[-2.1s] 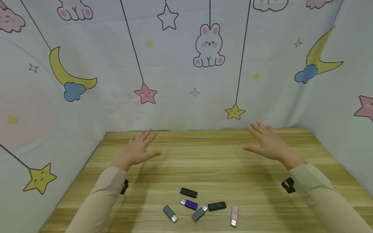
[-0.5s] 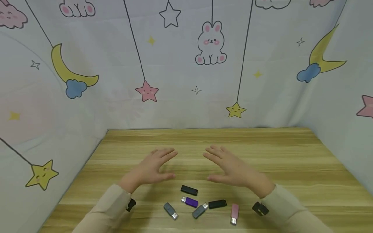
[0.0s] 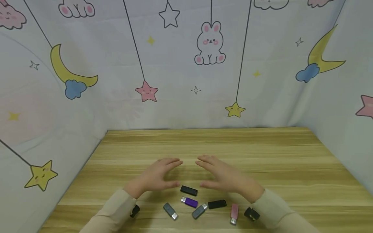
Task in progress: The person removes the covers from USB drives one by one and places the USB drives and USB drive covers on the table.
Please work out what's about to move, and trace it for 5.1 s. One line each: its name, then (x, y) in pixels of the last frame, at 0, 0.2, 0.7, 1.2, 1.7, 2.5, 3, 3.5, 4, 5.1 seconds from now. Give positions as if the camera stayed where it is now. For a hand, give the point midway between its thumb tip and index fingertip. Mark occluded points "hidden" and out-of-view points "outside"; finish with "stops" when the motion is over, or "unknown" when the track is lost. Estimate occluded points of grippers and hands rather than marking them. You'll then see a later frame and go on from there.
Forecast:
black USB drive: (191, 192) (191, 192) (191, 192) (191, 192) (191, 192) (191, 192) (192, 189) (192, 188) (193, 186) (201, 186)
black USB cover: (183, 189) (183, 189) (183, 189) (183, 189) (183, 189) (183, 189) (185, 186) (185, 185) (186, 183) (194, 185)
left hand: (178, 171) (179, 173) (181, 177) (182, 181) (182, 184) (183, 187) (183, 187) (184, 187) (184, 185) (192, 187)
right hand: (194, 172) (192, 173) (188, 177) (187, 181) (187, 184) (187, 188) (186, 189) (186, 189) (188, 187) (195, 188)

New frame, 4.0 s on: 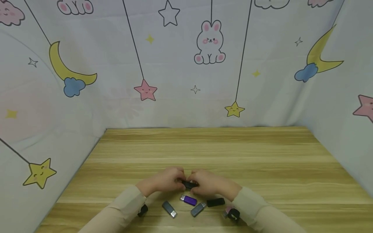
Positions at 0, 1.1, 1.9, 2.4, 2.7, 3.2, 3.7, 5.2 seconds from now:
black USB drive: (191, 185) (199, 186) (201, 190) (202, 193) (201, 193) (201, 194) (201, 194) (197, 170)
black USB cover: (185, 183) (192, 184) (195, 190) (194, 193) (195, 193) (195, 194) (195, 194) (186, 171)
left hand: (183, 184) (190, 186) (194, 193) (194, 196) (194, 196) (193, 197) (193, 197) (185, 173)
right hand: (186, 186) (194, 187) (194, 193) (194, 196) (194, 196) (193, 196) (194, 196) (193, 170)

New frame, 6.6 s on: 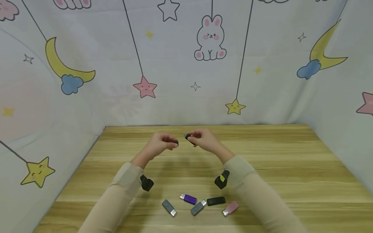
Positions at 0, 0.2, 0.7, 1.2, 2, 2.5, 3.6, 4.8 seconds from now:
black USB drive: (189, 138) (188, 136) (185, 138) (186, 144) (185, 148) (184, 149) stops
black USB cover: (176, 143) (176, 141) (175, 142) (174, 145) (175, 149) stops
right hand: (184, 136) (183, 135) (180, 136) (181, 140) (181, 144) stops

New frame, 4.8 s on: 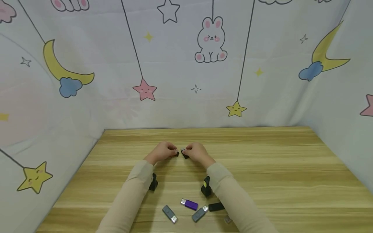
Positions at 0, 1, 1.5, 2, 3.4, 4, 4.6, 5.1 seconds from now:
left hand: (174, 149) (176, 150) (179, 163) (182, 176) (181, 199) stops
right hand: (181, 149) (184, 152) (184, 168) (185, 182) (184, 199) stops

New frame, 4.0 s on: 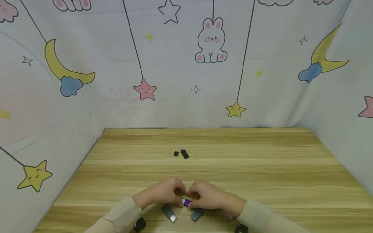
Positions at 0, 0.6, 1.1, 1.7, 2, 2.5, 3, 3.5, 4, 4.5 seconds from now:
purple USB drive: (188, 203) (187, 202) (187, 200) (189, 192) (191, 191) (194, 192) (196, 192) (197, 193) (198, 194) (200, 194)
clear USB cover: (183, 201) (183, 200) (183, 198) (184, 191) (186, 190) (189, 191) (191, 191) (193, 192) stops
left hand: (182, 198) (180, 199) (181, 199) (181, 191) (182, 189) (187, 191) (189, 190) (191, 191) stops
right hand: (184, 200) (184, 200) (184, 199) (184, 192) (186, 190) (189, 191) (191, 188) (191, 192) (192, 194) (194, 193)

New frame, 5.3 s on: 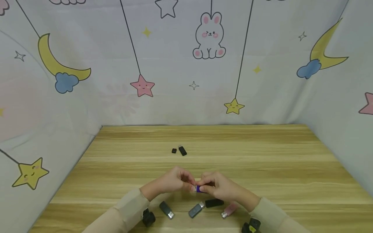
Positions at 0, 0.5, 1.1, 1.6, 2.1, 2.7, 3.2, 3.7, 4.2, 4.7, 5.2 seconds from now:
purple USB drive: (199, 189) (200, 185) (206, 167) (208, 150) (209, 136) (212, 129) (212, 132) (213, 138) (213, 143) (211, 146) (210, 147)
clear USB cover: (194, 188) (195, 185) (192, 168) (194, 150) (197, 136) (199, 129) (200, 133) (201, 137) (202, 142) (202, 146) (203, 147)
left hand: (192, 187) (192, 183) (189, 167) (192, 150) (194, 135) (196, 128) (198, 131) (199, 136) (200, 142) (200, 145) (200, 146)
right hand: (193, 187) (195, 184) (200, 164) (204, 149) (205, 136) (208, 128) (207, 129) (207, 135) (208, 140) (206, 143) (206, 144)

